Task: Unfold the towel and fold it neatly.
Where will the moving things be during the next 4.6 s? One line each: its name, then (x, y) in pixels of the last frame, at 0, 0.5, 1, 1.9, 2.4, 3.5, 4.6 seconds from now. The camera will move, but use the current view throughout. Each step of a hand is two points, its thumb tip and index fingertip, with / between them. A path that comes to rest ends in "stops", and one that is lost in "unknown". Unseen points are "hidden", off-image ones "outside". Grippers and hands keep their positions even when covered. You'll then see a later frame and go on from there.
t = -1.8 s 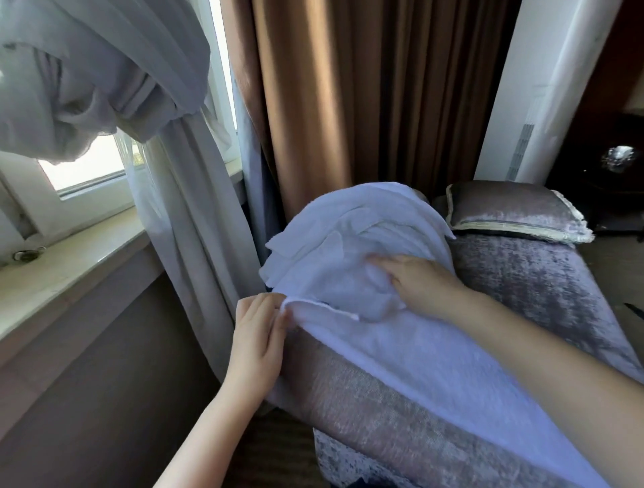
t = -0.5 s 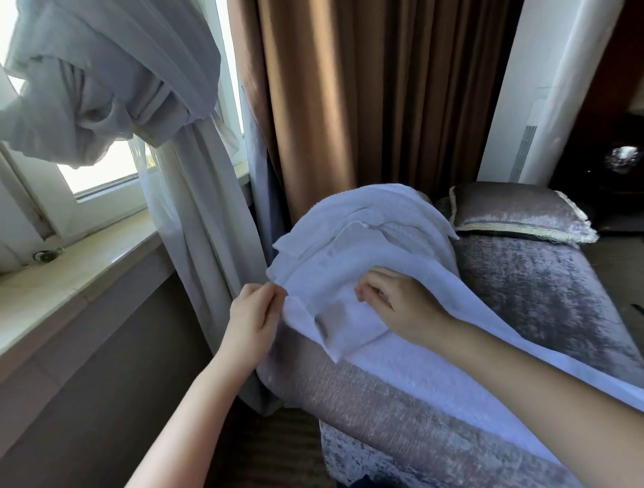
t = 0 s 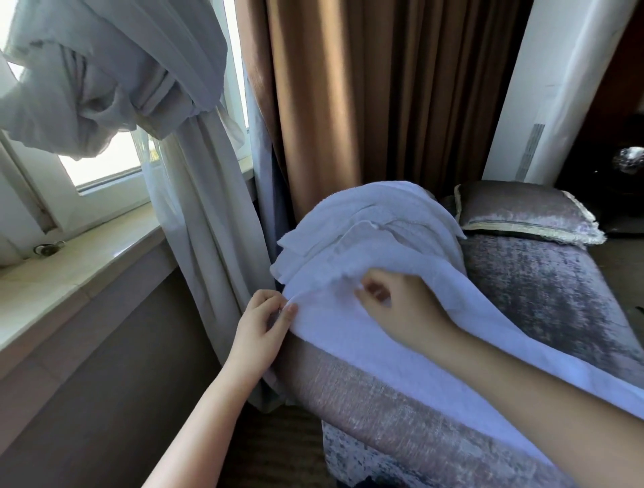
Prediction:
white towel with purple flower emblem: (463, 387) (449, 375) (470, 368) (522, 388) (545, 392) (574, 430) (516, 418)
left hand: (296, 303)/(291, 320) (308, 296)/(300, 289) outside/(634, 390) outside outside (555, 379)/(536, 363) (578, 354)/(561, 348)
right hand: (354, 289)/(365, 301) (368, 259)/(378, 258) outside outside outside outside outside

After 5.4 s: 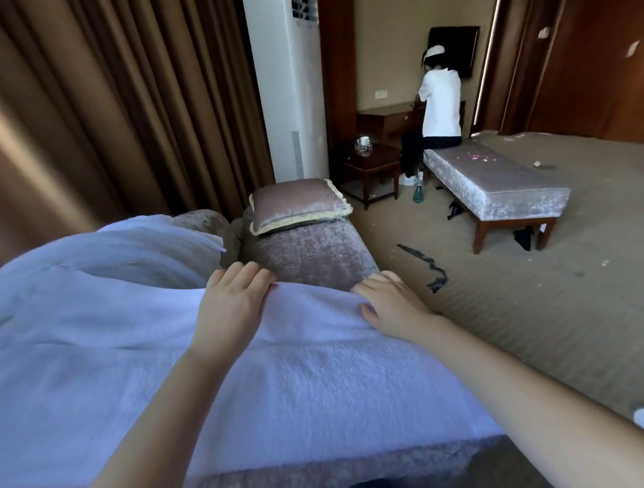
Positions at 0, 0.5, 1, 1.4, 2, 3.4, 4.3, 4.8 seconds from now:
white towel with purple flower emblem: (241, 377) (228, 390) (216, 394) (223, 408) (260, 402) (249, 409) (210, 413) (258, 404)
left hand: (264, 281)/(265, 285) (246, 310)/(243, 308) (212, 423)/(237, 412) (320, 379)/(309, 380) (394, 354)/(384, 346) (398, 431)/(429, 431) (272, 365)/(266, 364) (40, 397)/(51, 376)
right hand: (365, 304)/(359, 301) (506, 331)/(517, 325) (548, 384)/(561, 390) (549, 350)/(517, 326) (512, 358)/(517, 355) (494, 343)/(490, 333) (371, 351)/(374, 342) (147, 381)/(157, 349)

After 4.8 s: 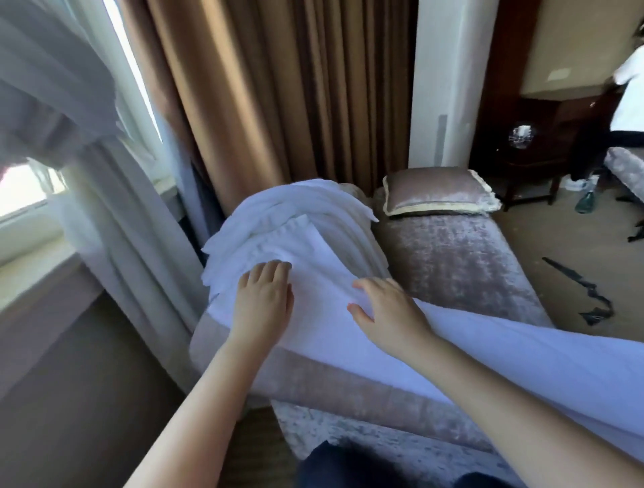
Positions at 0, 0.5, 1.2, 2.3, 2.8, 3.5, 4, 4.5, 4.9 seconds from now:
white towel with purple flower emblem: (433, 347) (379, 339) (388, 331) (437, 341) (431, 352) (429, 354) (435, 355) (437, 352) (458, 354)
left hand: (283, 288)/(282, 277) (254, 298)/(257, 285) (225, 276)/(217, 295) (288, 298)/(291, 271) (204, 302)/(205, 298) (197, 324)/(209, 324) (215, 294)/(209, 308) (213, 301)/(209, 313) (225, 284)/(216, 283)
right hand: (349, 300)/(352, 279) (311, 256)/(309, 235) (308, 292)/(301, 279) (344, 331)/(349, 286) (323, 347)/(325, 344) (320, 356)/(323, 364) (328, 356)/(331, 348) (347, 365)/(329, 361) (347, 333)/(343, 316)

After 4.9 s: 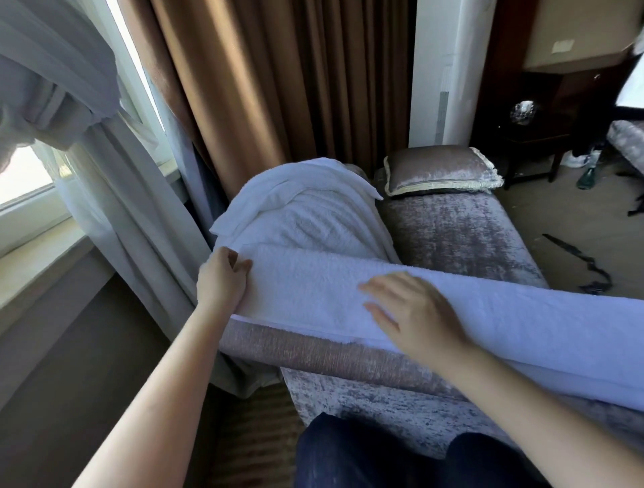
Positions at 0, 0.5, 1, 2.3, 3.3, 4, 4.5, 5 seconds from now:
white towel with purple flower emblem: (473, 322) (448, 320) (460, 324) (432, 321) (482, 326) (394, 303) (370, 300) (375, 305)
left hand: (243, 261)/(233, 261) (404, 307)/(390, 289) (412, 312)/(396, 277) outside/(635, 329) outside/(637, 334) (423, 268)/(412, 283) (443, 280)/(433, 255) (460, 307)/(442, 282)
right hand: (368, 302)/(362, 287) (504, 340)/(500, 321) (570, 385)/(569, 386) outside outside (585, 379)/(548, 315) (522, 336)/(507, 304) (493, 301)/(495, 285)

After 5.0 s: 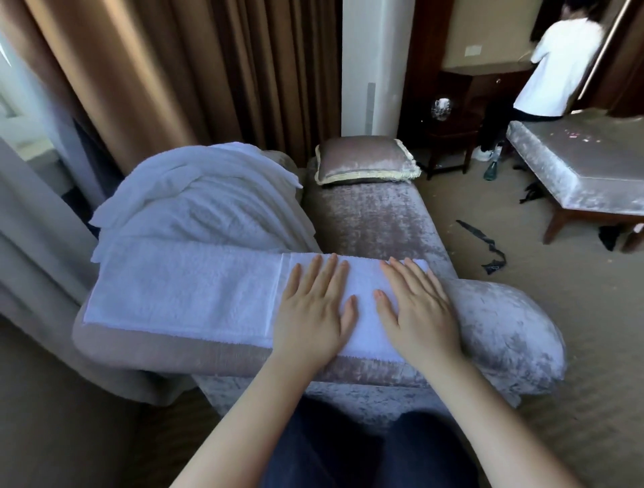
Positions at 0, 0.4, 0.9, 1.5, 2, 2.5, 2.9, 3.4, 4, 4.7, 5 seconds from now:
white towel with purple flower emblem: (270, 297) (282, 305) (295, 298) (269, 316) (354, 299) (364, 306) (360, 305) (359, 300) (365, 297) (359, 305) (363, 305)
left hand: (350, 293)/(338, 269) (201, 283)/(191, 270) (108, 294)/(91, 297) (161, 208)/(140, 202) (313, 245)/(308, 248) (354, 308)/(340, 272) (358, 313)/(346, 272) (415, 341)/(415, 334) (433, 336)/(428, 335) (340, 274)/(328, 252) (307, 267)/(290, 240)
right hand: (378, 285)/(386, 269) (289, 285)/(297, 265) (257, 289)/(264, 273) (259, 231)/(238, 171) (450, 258)/(403, 252) (440, 269)/(432, 254) (427, 265)/(424, 261) (436, 259)/(421, 250) (451, 251)/(437, 245) (375, 271)/(379, 261) (423, 281)/(444, 261)

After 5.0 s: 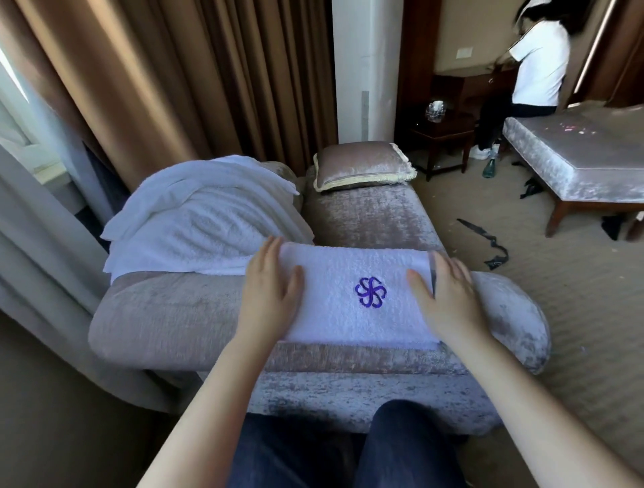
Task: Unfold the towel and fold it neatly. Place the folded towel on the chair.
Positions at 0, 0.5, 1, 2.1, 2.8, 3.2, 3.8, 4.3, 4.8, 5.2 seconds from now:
white towel with purple flower emblem: (354, 297) (360, 315) (476, 380) hidden hidden hidden hidden hidden hidden hidden
left hand: (299, 263)/(284, 240) (298, 302)/(293, 301) (402, 345)/(391, 344) unknown
right hand: (409, 272)/(430, 253) (428, 304)/(430, 298) (577, 388)/(578, 382) unknown

